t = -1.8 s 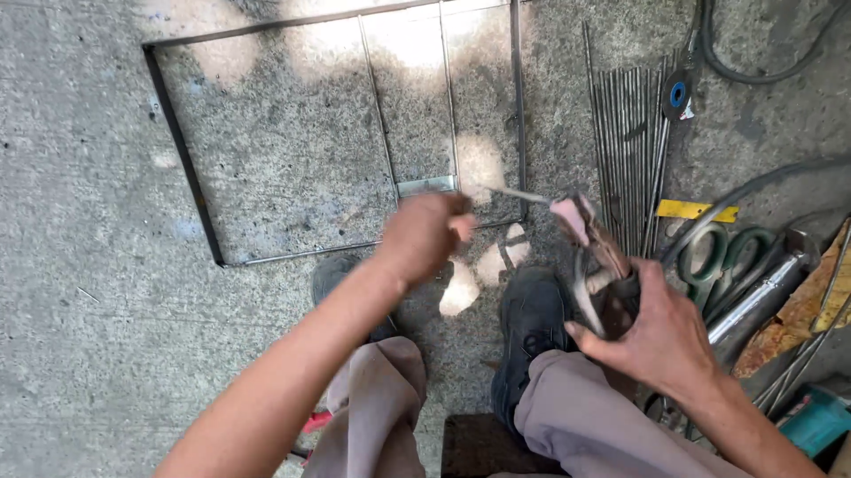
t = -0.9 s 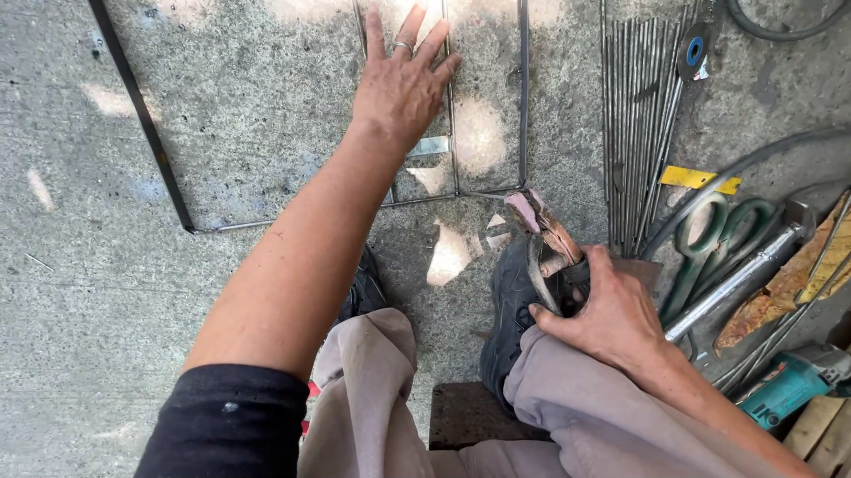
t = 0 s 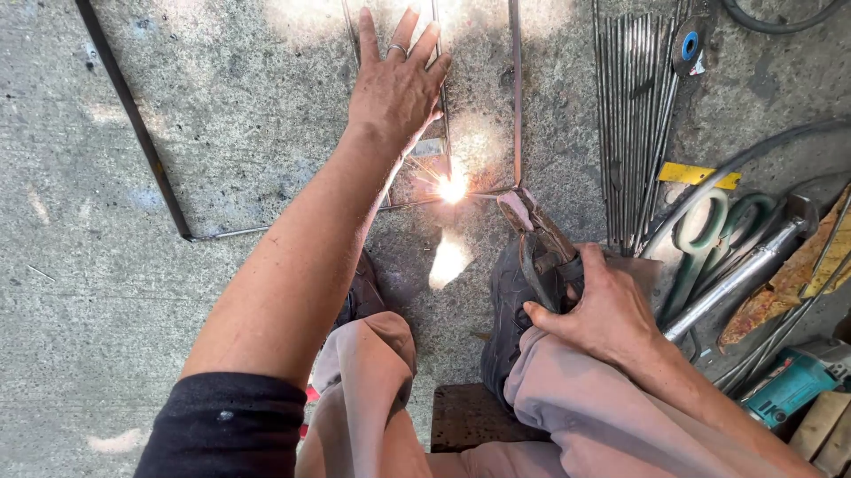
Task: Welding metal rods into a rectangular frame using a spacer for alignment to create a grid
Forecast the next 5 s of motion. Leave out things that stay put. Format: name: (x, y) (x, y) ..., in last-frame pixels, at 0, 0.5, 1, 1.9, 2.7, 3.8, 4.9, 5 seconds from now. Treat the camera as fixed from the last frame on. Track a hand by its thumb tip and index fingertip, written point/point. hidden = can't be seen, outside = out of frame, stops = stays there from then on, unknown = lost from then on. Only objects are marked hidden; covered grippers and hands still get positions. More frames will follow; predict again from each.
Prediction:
welding electrode holder: (547, 240) (546, 241) (544, 243) (550, 240) (577, 215) (556, 213) (567, 206) (568, 207)
thin metal rod: (360, 64) (360, 64) (360, 64) (360, 64) (356, 73) (358, 77) (357, 89) (356, 91)
left hand: (438, 107)/(441, 51) (430, 99)/(441, 52) (436, 109)/(442, 53) (420, 94)/(447, 59) (379, 141)/(368, 144) (364, 114)/(361, 117) outside outside
right hand: (536, 312)/(574, 261) (537, 311)/(571, 262) (532, 309)/(572, 265) (536, 309)/(582, 251) (545, 287)/(590, 238) (524, 287)/(568, 241) (529, 276)/(568, 232) (531, 277)/(569, 231)

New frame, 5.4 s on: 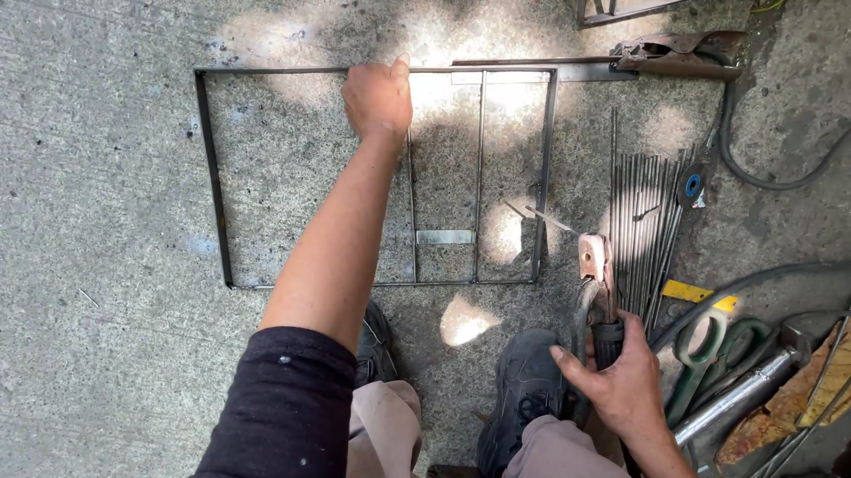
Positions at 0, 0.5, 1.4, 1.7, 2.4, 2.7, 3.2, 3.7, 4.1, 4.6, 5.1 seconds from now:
welding electrode holder: (601, 297) (601, 296) (601, 295) (582, 289) (560, 313) (562, 312) (576, 312) (573, 311) (573, 311) (552, 319) (492, 338)
left hand: (398, 62)/(396, 98) (396, 61)/(399, 95) (453, 223)/(401, 193) (448, 233)/(401, 213) (418, 271)/(411, 267) (418, 271)/(414, 268) (426, 250)/(410, 257) (418, 229)/(411, 233) (417, 230)/(409, 235) (418, 237)/(394, 235) (362, 282)/(345, 285)
right hand: (560, 356)/(600, 320) (562, 355)/(601, 316) (559, 353)/(597, 319) (541, 354)/(587, 314) (530, 386)/(568, 334) (530, 384)/(570, 337) (536, 376)/(582, 336) (534, 377)/(580, 333) (533, 376)/(581, 332) (528, 387)/(574, 338) (490, 393)/(530, 339)

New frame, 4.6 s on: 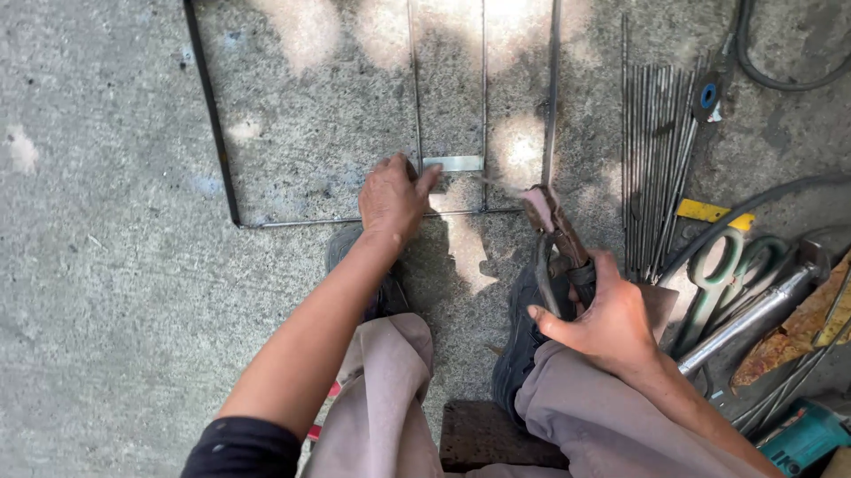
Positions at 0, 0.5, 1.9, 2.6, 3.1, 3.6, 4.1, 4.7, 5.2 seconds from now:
welding electrode holder: (566, 244) (505, 268) (486, 270) (487, 269) (485, 267) (488, 266) (576, 221) (685, 187) (693, 184)
small flat metal spacer: (453, 163) (453, 163) (453, 163) (453, 163) (453, 163) (453, 163) (453, 163) (464, 143) (389, 137)
left hand: (425, 170)/(401, 170) (371, 219)/(353, 223) (326, 222)/(321, 230) (205, 267)/(207, 277) (202, 303)/(197, 311) (201, 297)/(194, 311) (346, 217)/(342, 209) (426, 155)/(415, 167) (351, 142)/(347, 160)
right hand: (543, 312)/(589, 263) (505, 320)/(544, 267) (480, 328)/(530, 263) (489, 330)/(521, 269) (487, 331)/(521, 270) (498, 331)/(529, 265) (535, 281)/(588, 242) (624, 243)/(678, 226) (631, 237)/(689, 217)

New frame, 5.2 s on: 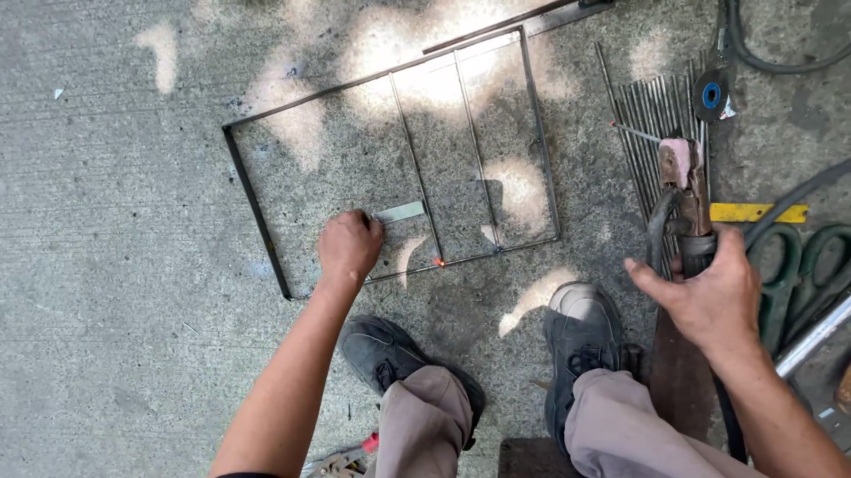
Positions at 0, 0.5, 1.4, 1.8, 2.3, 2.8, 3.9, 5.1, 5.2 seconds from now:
welding electrode holder: (690, 206) outside (807, 196) (714, 203) (621, 229) (571, 236) (562, 244) (512, 278) (513, 277)
thin metal rod: hidden hidden (641, 153) (381, 252) (351, 197) (354, 198) (362, 195) (356, 200) (355, 200)
left hand: (367, 223)/(367, 237) (549, 250)/(532, 261) (657, 196)/(631, 185) (399, 271)/(414, 244) (368, 244)/(368, 220) (370, 236)/(375, 228) (376, 234)/(382, 228) (376, 259)/(383, 253) (378, 259)/(384, 251)
right hand: (638, 267)/(697, 238) (768, 236)/(845, 237) (730, 250)/(784, 241) (659, 264)/(708, 245) (591, 296)/(634, 262) (550, 303)/(589, 260) (542, 313)/(574, 271) (509, 349)/(532, 291) (510, 350)/(533, 292)

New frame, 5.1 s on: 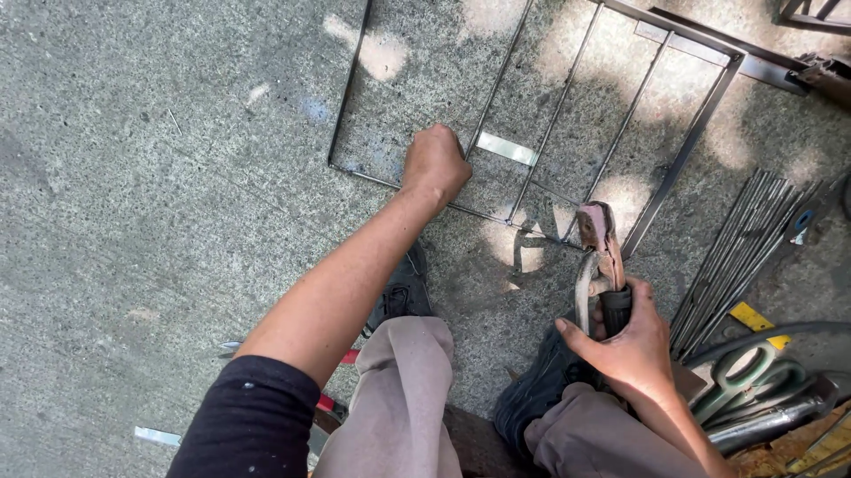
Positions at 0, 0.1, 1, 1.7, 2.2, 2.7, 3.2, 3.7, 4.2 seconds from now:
welding electrode holder: (605, 264) (605, 264) (581, 265) (554, 267) (524, 267) (511, 265) (509, 263) (508, 259) (534, 248)
left hand: (447, 168)/(458, 165) (454, 169)/(463, 164) (456, 169)/(465, 167) (444, 201)/(443, 200) (496, 306)/(500, 298) (489, 301)/(491, 305) (486, 298)/(487, 303) (483, 293)/(487, 299) (489, 298)/(488, 299)
right hand: (564, 326)/(612, 285) (565, 327)/(612, 287) (548, 333)/(602, 280) (524, 336)/(572, 280) (512, 325)/(555, 270) (503, 321)/(545, 266) (500, 318)/(540, 262) (500, 321)/(539, 263) (496, 294)/(540, 244)

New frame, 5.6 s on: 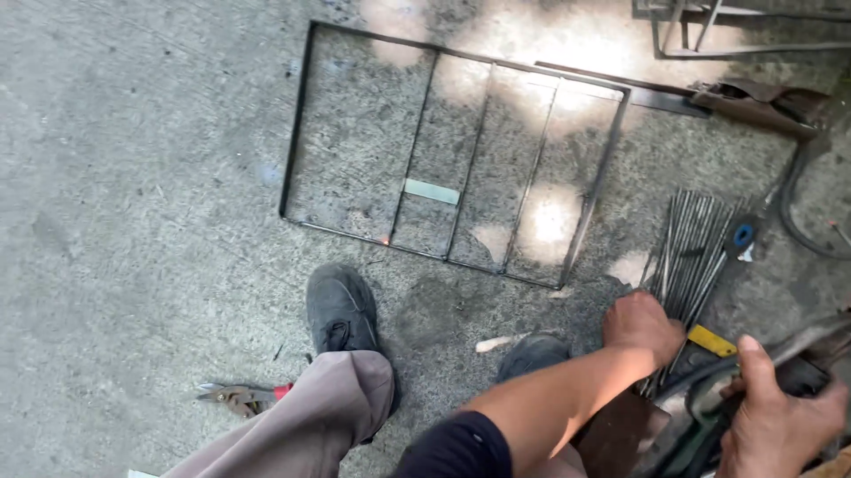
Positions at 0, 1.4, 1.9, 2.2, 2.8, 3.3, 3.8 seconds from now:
welding electrode holder: (795, 378) (648, 279) (647, 284) (641, 284) (628, 286) stops
small flat metal spacer: (432, 191) (432, 191) (432, 191) (432, 191) (435, 198) (377, 184) (379, 188)
thin metal rod: (648, 272) (353, 137) stops
left hand: (669, 323)/(649, 327) (342, 166)/(350, 159) (324, 157)/(329, 153) (344, 173)/(350, 151) (415, 192)/(397, 186) (340, 174)/(340, 181) (340, 164)/(333, 173)
right hand: (757, 348)/(805, 347) (594, 326)/(646, 310) (592, 330)/(654, 316) (588, 330)/(639, 317) (574, 337)/(628, 312) (572, 340)/(622, 318) (576, 339)/(633, 319)

